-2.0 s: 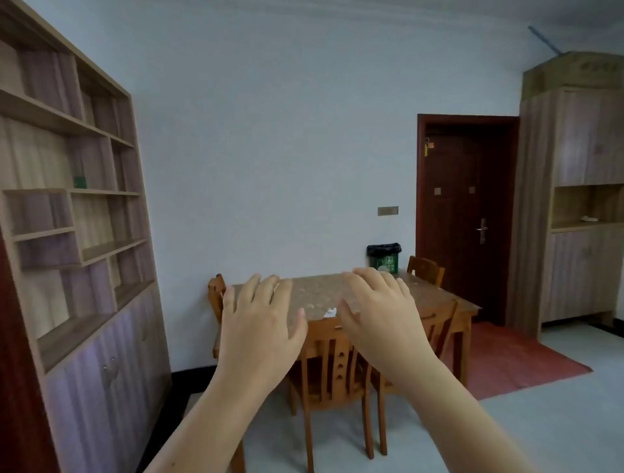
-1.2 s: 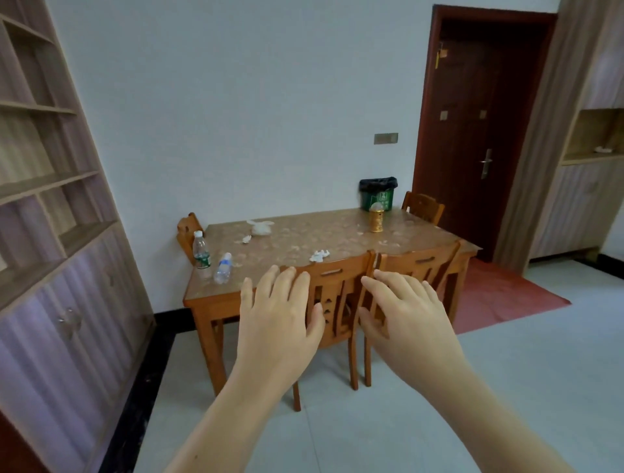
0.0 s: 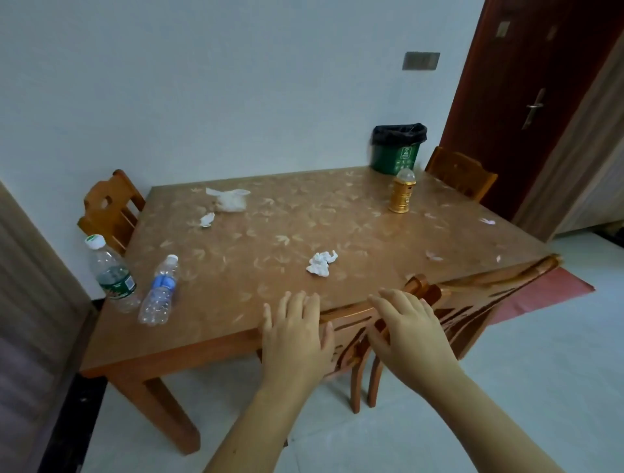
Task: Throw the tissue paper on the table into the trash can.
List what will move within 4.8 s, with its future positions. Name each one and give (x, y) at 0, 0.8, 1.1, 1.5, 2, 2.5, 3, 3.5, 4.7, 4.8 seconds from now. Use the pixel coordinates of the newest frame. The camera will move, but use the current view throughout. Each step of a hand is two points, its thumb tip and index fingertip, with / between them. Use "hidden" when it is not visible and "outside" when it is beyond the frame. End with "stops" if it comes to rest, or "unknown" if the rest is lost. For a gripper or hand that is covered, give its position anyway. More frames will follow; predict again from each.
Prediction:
larger crumpled white tissue: (319, 264) (319, 264) (319, 264) (319, 264) (318, 266) (310, 250) (333, 218) (404, 250) outside outside
smaller crumpled white tissue: (331, 257) (331, 257) (331, 257) (331, 257) (326, 261) (326, 239) (348, 216) (430, 249) outside outside
left hand: (327, 319)/(316, 291) (326, 254)/(319, 243) (325, 266)/(317, 259) (326, 271)/(320, 263) (320, 271)/(316, 268) (311, 254)/(310, 252) (339, 225)/(338, 221) (404, 258)/(403, 254) outside outside
right hand: (367, 321)/(365, 290) (350, 245)/(347, 238) (339, 251)/(334, 243) (328, 257)/(323, 250) (325, 264)/(324, 259) (326, 245)/(332, 241) (346, 224)/(350, 220) (425, 256)/(429, 250) outside outside

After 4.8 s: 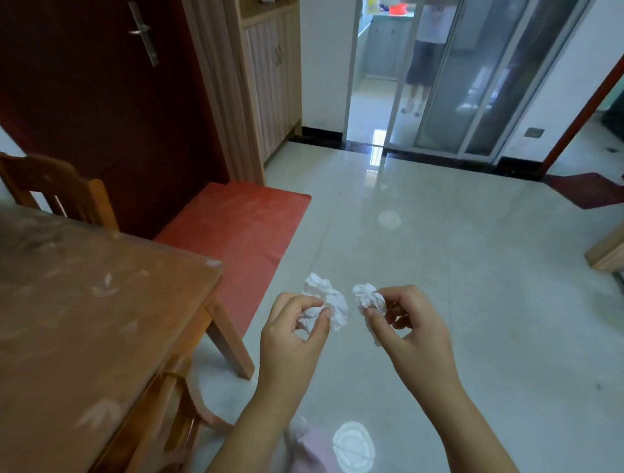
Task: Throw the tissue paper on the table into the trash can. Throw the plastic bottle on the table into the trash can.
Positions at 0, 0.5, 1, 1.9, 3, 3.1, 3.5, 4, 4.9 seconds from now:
larger crumpled white tissue: (325, 301) (237, 180) (224, 127) (109, 92) outside outside outside hidden hidden
smaller crumpled white tissue: (369, 298) (261, 164) (238, 107) (115, 73) outside outside outside outside hidden
left hand: (324, 311)/(326, 306) (242, 189)/(241, 184) (225, 133)/(224, 125) (113, 96)/(109, 90) outside outside outside outside outside
right hand: (364, 311)/(369, 308) (259, 172)/(260, 164) (239, 113)/(237, 104) (118, 77)/(115, 70) outside outside outside outside outside

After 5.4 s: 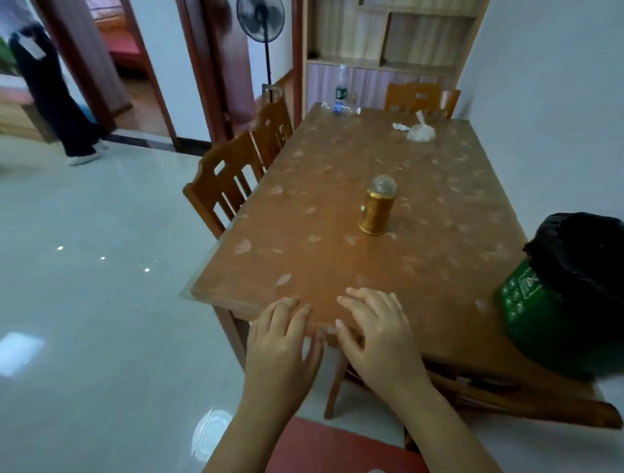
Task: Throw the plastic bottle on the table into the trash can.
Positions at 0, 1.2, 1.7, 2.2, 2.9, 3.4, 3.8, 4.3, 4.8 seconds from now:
left hand: (311, 341)/(306, 315) (32, 170)/(25, 160) (32, 122)/(35, 119) (72, 94)/(77, 92) (179, 66)/(179, 59) (214, 49)/(215, 43) (251, 49)/(253, 44) (300, 44)/(305, 46) (331, 51)/(338, 54)
right hand: (339, 321)/(338, 299) (78, 166)/(81, 157) (60, 124)/(67, 115) (91, 98)/(101, 93) (186, 62)/(194, 58) (220, 44)/(226, 42) (256, 45)/(262, 43) (310, 41)/(316, 43) (333, 51)/(339, 51)

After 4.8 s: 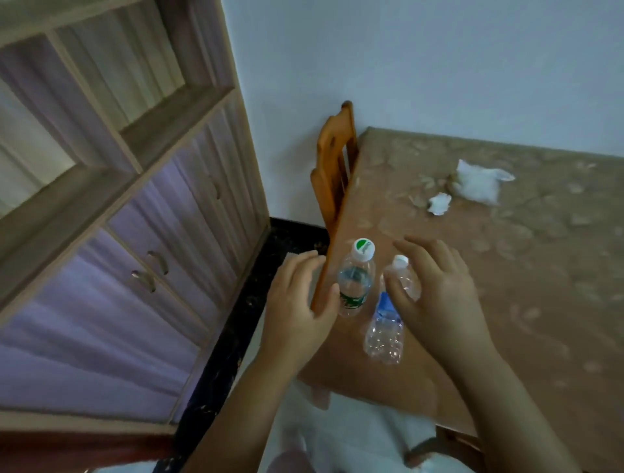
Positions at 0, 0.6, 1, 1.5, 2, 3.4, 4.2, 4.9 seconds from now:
green-label plastic bottle: (355, 284) (355, 284) (357, 277) (359, 270) (355, 262) outside hidden hidden
blue-label plastic bottle: (390, 310) (390, 310) (390, 306) (391, 307) (403, 281) hidden hidden hidden
left hand: (336, 280)/(325, 256) (369, 282)/(344, 236) (374, 282)/(355, 249) (376, 274)/(362, 245) (372, 259)/(354, 228) unknown
right hand: (391, 270)/(395, 244) (391, 301)/(408, 277) (380, 305)/(407, 283) (378, 304)/(410, 286) (388, 280)/(422, 257) unknown

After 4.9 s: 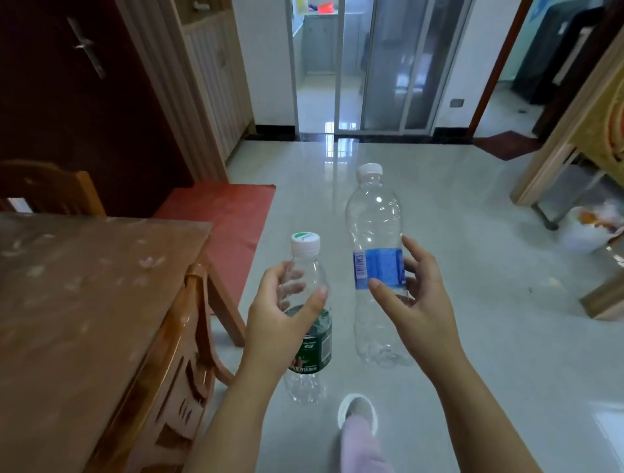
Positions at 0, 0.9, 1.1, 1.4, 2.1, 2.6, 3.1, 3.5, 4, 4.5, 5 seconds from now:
green-label plastic bottle: (307, 322) (277, 141) (245, 126) (208, 131) (134, 94) (49, 113) outside outside outside outside outside
blue-label plastic bottle: (378, 268) (302, 112) (260, 90) (215, 90) (129, 64) (41, 82) outside outside outside outside hidden
left hand: (326, 290)/(302, 261) (280, 109)/(268, 107) (245, 97)/(234, 91) (204, 102)/(193, 95) (128, 62)/(111, 61) (31, 75)/(14, 80) outside outside outside outside outside
right hand: (369, 281)/(400, 235) (300, 119)/(308, 96) (258, 98)/(263, 74) (215, 98)/(214, 75) (131, 69)/(121, 52) (46, 90)/(28, 69) outside outside outside outside outside

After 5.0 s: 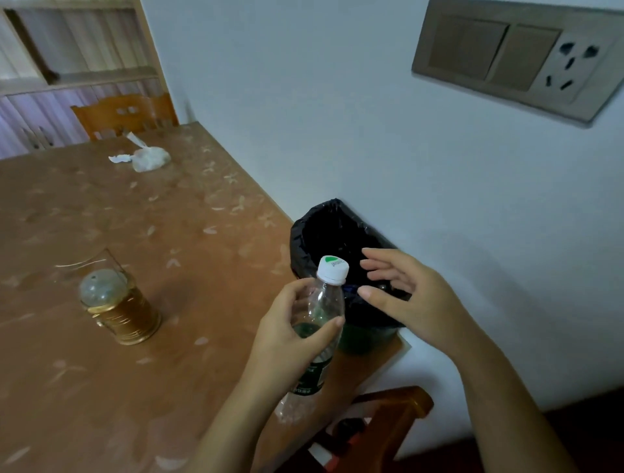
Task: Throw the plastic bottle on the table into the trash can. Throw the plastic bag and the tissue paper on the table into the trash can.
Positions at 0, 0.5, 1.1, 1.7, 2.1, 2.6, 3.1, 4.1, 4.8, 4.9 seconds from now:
green-label plastic bottle: (314, 339) (356, 324) (359, 241) (359, 273) (356, 276) (356, 276) hidden hidden hidden hidden
left hand: (345, 323)/(325, 282) (381, 349)/(368, 285) (318, 276)/(303, 248) (342, 312)/(328, 282) (338, 309)/(320, 284) (209, 418)/(186, 389) unknown
right hand: (358, 290)/(360, 247) (373, 308)/(377, 274) (416, 235)/(437, 219) (387, 260)/(396, 244) (365, 275)/(365, 255) (234, 381)/(227, 344) outside unknown

